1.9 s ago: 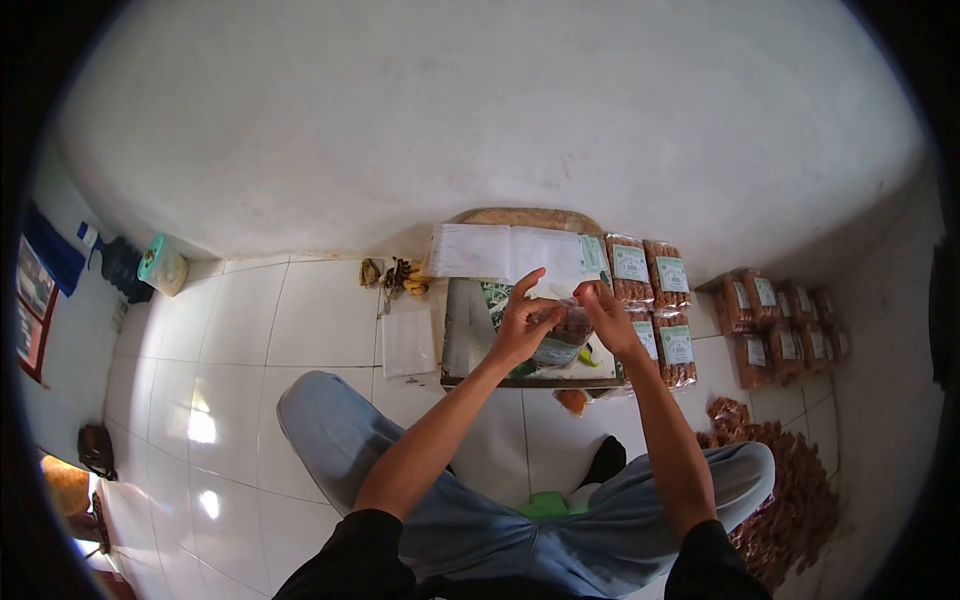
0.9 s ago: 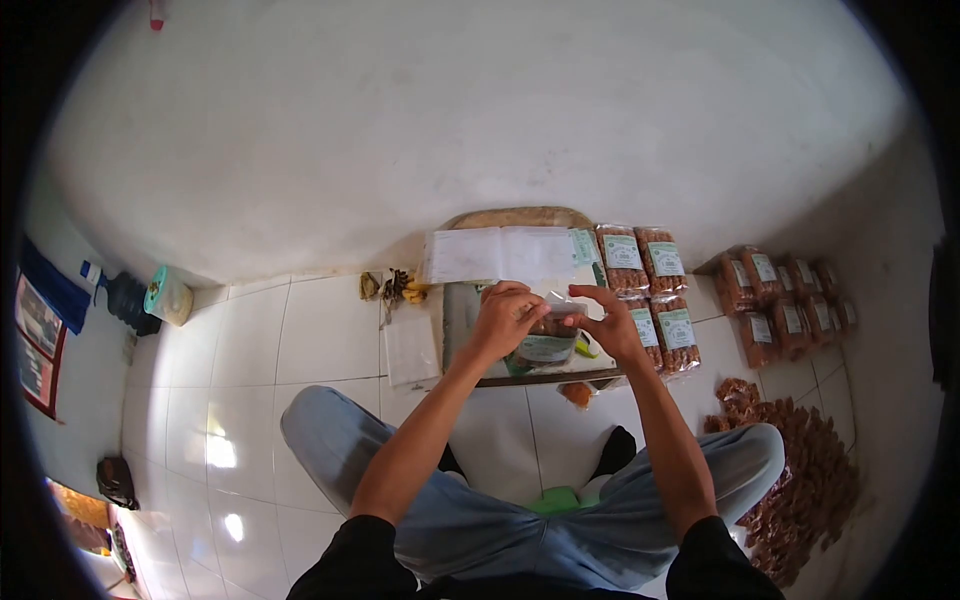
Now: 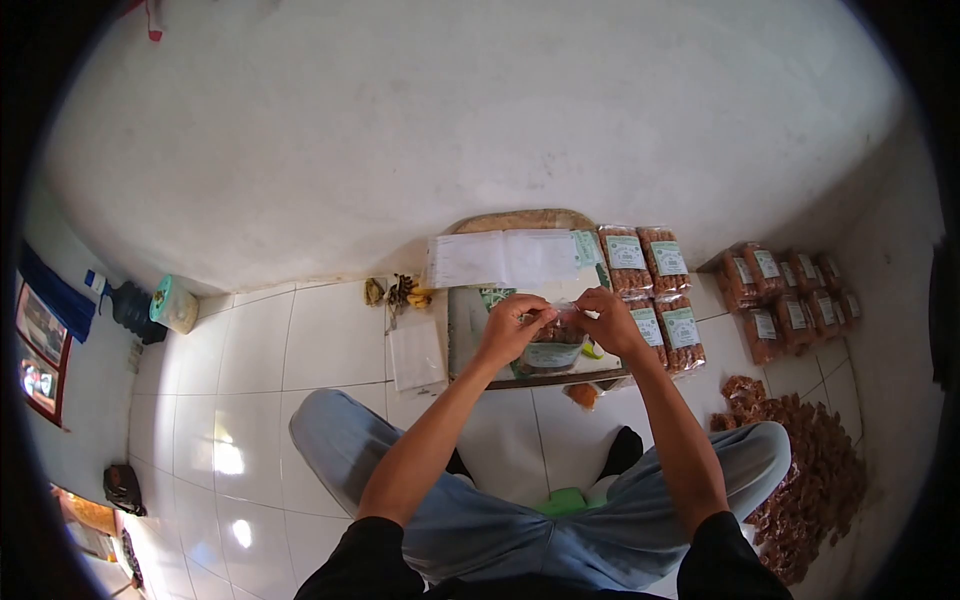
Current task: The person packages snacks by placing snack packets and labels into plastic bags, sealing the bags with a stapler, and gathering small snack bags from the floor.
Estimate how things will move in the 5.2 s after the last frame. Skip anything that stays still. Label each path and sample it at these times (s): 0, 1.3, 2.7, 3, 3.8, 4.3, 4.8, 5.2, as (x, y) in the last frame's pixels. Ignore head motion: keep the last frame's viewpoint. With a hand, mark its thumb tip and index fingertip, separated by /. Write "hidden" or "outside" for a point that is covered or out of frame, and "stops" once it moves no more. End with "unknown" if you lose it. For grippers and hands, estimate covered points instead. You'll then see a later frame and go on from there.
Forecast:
filled snack bag with green label: (554, 339) (554, 337) (544, 318) (546, 319) (548, 320) (546, 321) stops
left hand: (552, 314)/(549, 307) (546, 314)/(547, 309) (531, 300)/(532, 297) (534, 301)/(535, 299) (534, 299)/(535, 301) (536, 303)/(536, 293) (536, 308)/(534, 308) (530, 312)/(526, 314)
right hand: (569, 321)/(573, 308) (565, 293)/(566, 286) (559, 302)/(561, 295) (563, 296)/(559, 284) (552, 288)/(552, 284) (556, 302)/(555, 299) (560, 304)/(560, 302) (559, 329)/(548, 312)

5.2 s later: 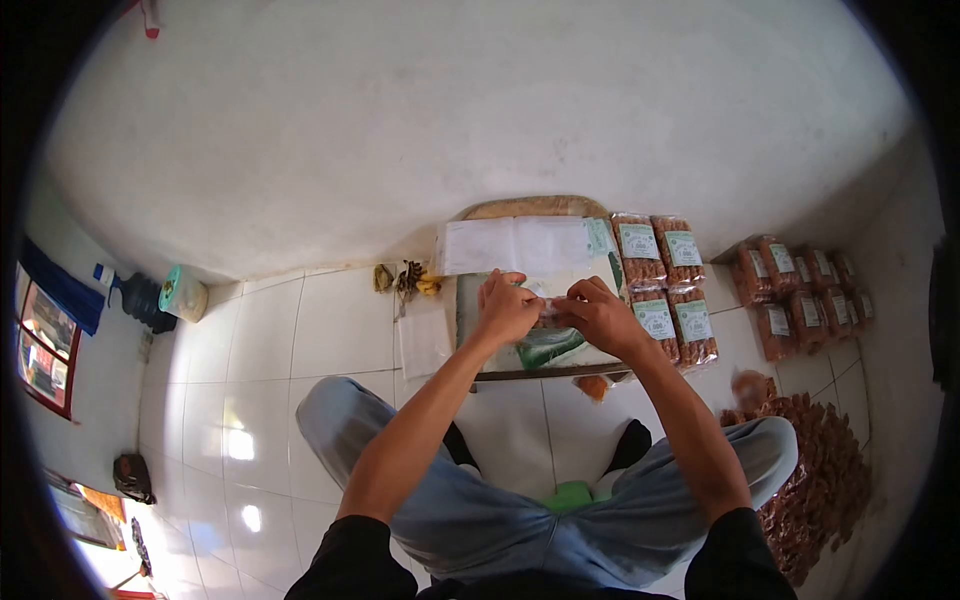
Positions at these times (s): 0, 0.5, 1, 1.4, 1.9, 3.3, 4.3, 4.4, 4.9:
filled snack bag with green label: (552, 318) (548, 335) (543, 350) (546, 343) (543, 338) (540, 335) stops
lime green stapler: (594, 335) (594, 335) (594, 335) (594, 335) (594, 335) (594, 335) (600, 367) (589, 379) (569, 382)
left hand: (539, 303)/(535, 305) (545, 322)/(533, 329) (550, 361)/(516, 362) (552, 372)/(528, 364) (545, 380)/(536, 374) (556, 377)/(550, 375) (563, 374)/(559, 371) stops
right hand: (568, 322)/(557, 304) (570, 335)/(560, 329) (573, 365)/(567, 353) (571, 386)/(565, 372) (573, 380)/(587, 367) (570, 373)/(568, 380) (612, 358)/(607, 365) (604, 369)/(595, 377) (588, 372)/(575, 380)

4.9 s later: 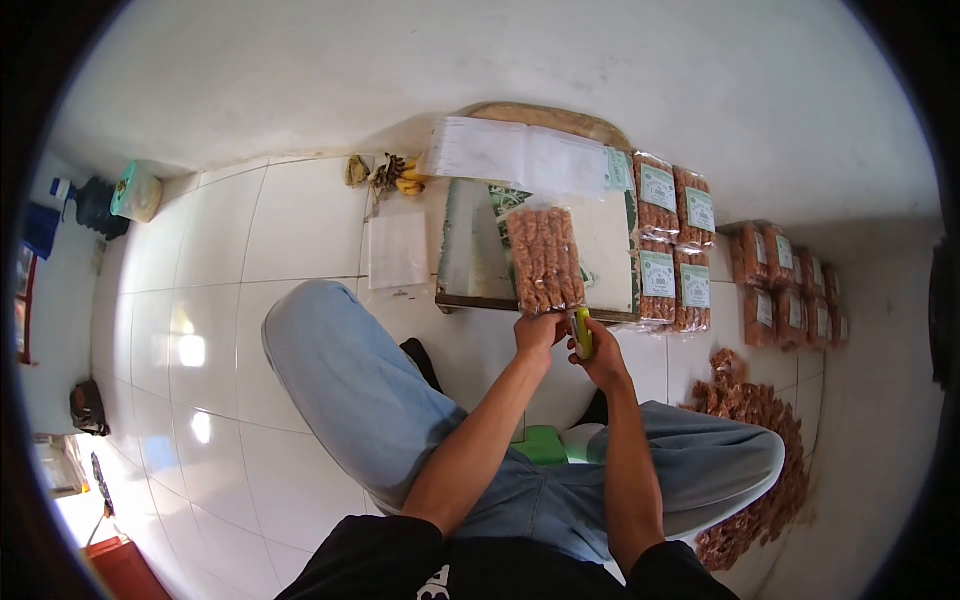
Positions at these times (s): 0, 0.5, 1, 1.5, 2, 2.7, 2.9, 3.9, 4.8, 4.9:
filled snack bag with green label: (545, 259) (544, 258) (541, 260) (542, 260) (544, 258) (555, 261) (554, 263) (548, 258) (527, 263) (527, 270)
lime green stapler: (582, 333) (578, 330) (588, 339) (592, 319) (591, 320) (586, 346) (578, 344) (559, 334) (575, 270) (577, 271)
left hand: (565, 312)/(560, 306) (562, 313)/(556, 305) (560, 312)/(555, 308) (558, 317)/(557, 315) (539, 315)/(536, 315) (557, 318)/(558, 318) (558, 317)/(555, 319) (549, 316)/(549, 317) (516, 313)/(486, 296) (515, 312)/(481, 281)
right hand: (591, 318)/(574, 323) (582, 312)/(569, 320) (593, 313)/(579, 319) (570, 311)/(572, 317) (569, 311)/(575, 319) (589, 327)/(577, 335) (584, 325)/(569, 332) (566, 312)/(554, 324) (581, 279)/(603, 250) (574, 284)/(591, 244)

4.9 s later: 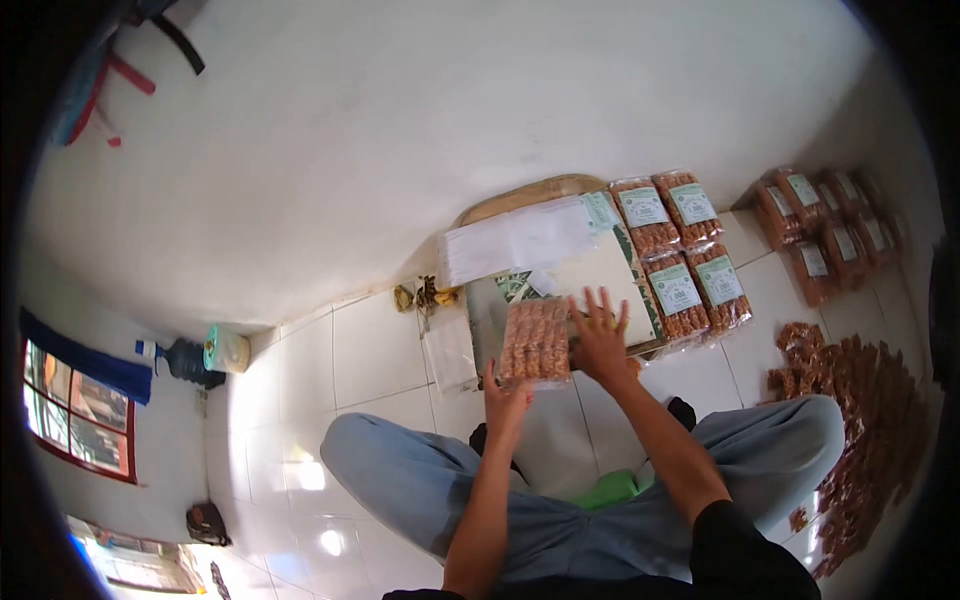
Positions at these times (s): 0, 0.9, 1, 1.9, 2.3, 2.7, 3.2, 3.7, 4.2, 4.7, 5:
filled snack bag with green label: (535, 340) (480, 349) (475, 345) (682, 279) (675, 290) stops
empty clear plastic bag: hidden hidden hidden hidden hidden hidden hidden (542, 232) (527, 232) (515, 256) (516, 231)
left hand: (529, 380)/(500, 362) (466, 247)/(451, 273) (453, 238)/(437, 277) (479, 345)/(471, 314) (494, 363)/(487, 331) (492, 365)/(486, 337) (521, 405)/(519, 384) (518, 396)/(517, 378) (500, 338)/(489, 317) (478, 257)/(474, 233) (452, 207)/(451, 215)
right hand: (580, 337)/(576, 298) (511, 350)/(508, 323) (513, 349)/(507, 315) (703, 305)/(699, 304) (697, 315)/(708, 322) (705, 317)/(713, 291) (643, 296)/(644, 285) (569, 251)/(558, 235) (550, 228)/(550, 221) (536, 207)/(535, 206) (546, 160)/(572, 185)

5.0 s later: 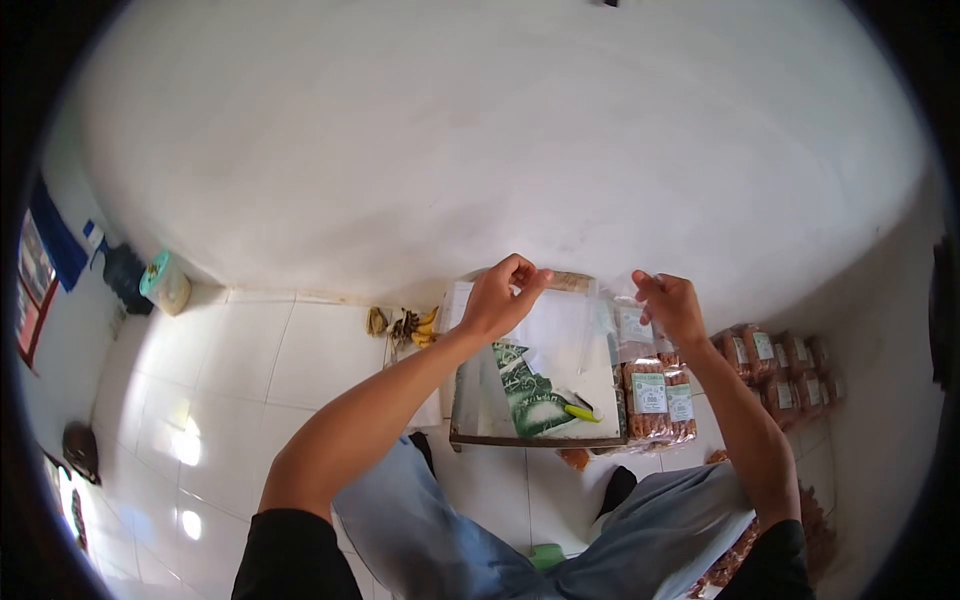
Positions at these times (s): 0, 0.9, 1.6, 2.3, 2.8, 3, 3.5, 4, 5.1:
empty clear plastic bag: (585, 318) (589, 309) (581, 316) (566, 322) (571, 336) (571, 337) (577, 349) (602, 352) (593, 245)
left hand: (548, 276)/(533, 280) (574, 262)/(569, 260) (583, 283)/(581, 269) (586, 285)/(586, 287) (591, 293)/(588, 294) (597, 299)/(591, 302) (612, 317)/(610, 319) (622, 341)/(634, 329) (531, 212)/(525, 217)
right hand: (636, 275)/(641, 300) (669, 253)/(642, 288) (630, 277)/(633, 256) (611, 302)/(606, 300) (615, 305)/(588, 307) (607, 310)/(582, 319) (590, 346)/(565, 343) (578, 359)/(562, 355) (664, 258)/(619, 242)

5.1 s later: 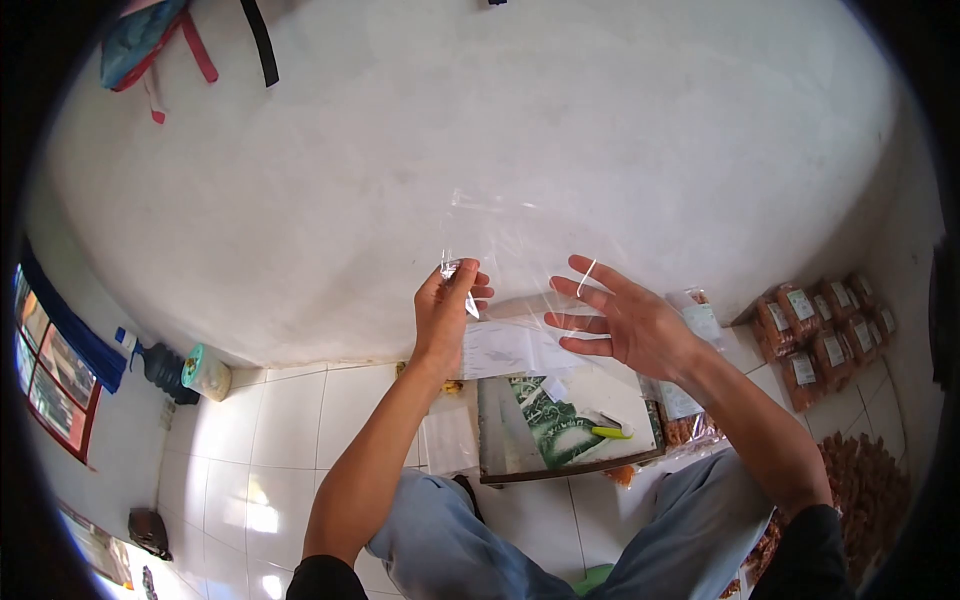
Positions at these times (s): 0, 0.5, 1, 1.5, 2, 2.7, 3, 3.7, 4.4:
empty clear plastic bag: (547, 273) (528, 288) (539, 313) (537, 318) (559, 318) (544, 338) (534, 402) (510, 427) (540, 423)
left hand: (469, 260)/(474, 262) (436, 255)/(447, 289) (454, 264)/(469, 295) (471, 276)/(471, 293) (505, 293)/(540, 312) (480, 328)/(480, 331) (500, 403)/(500, 402) (540, 432)/(519, 434) (578, 552)/(601, 520)
right hand: (612, 274)/(570, 263) (584, 320)/(548, 284) (559, 372)/(553, 286) (558, 352)/(569, 277) (583, 311)/(590, 254) (627, 380)/(603, 360) (722, 424)/(709, 403) (779, 457)/(779, 449) (741, 502)/(779, 482)

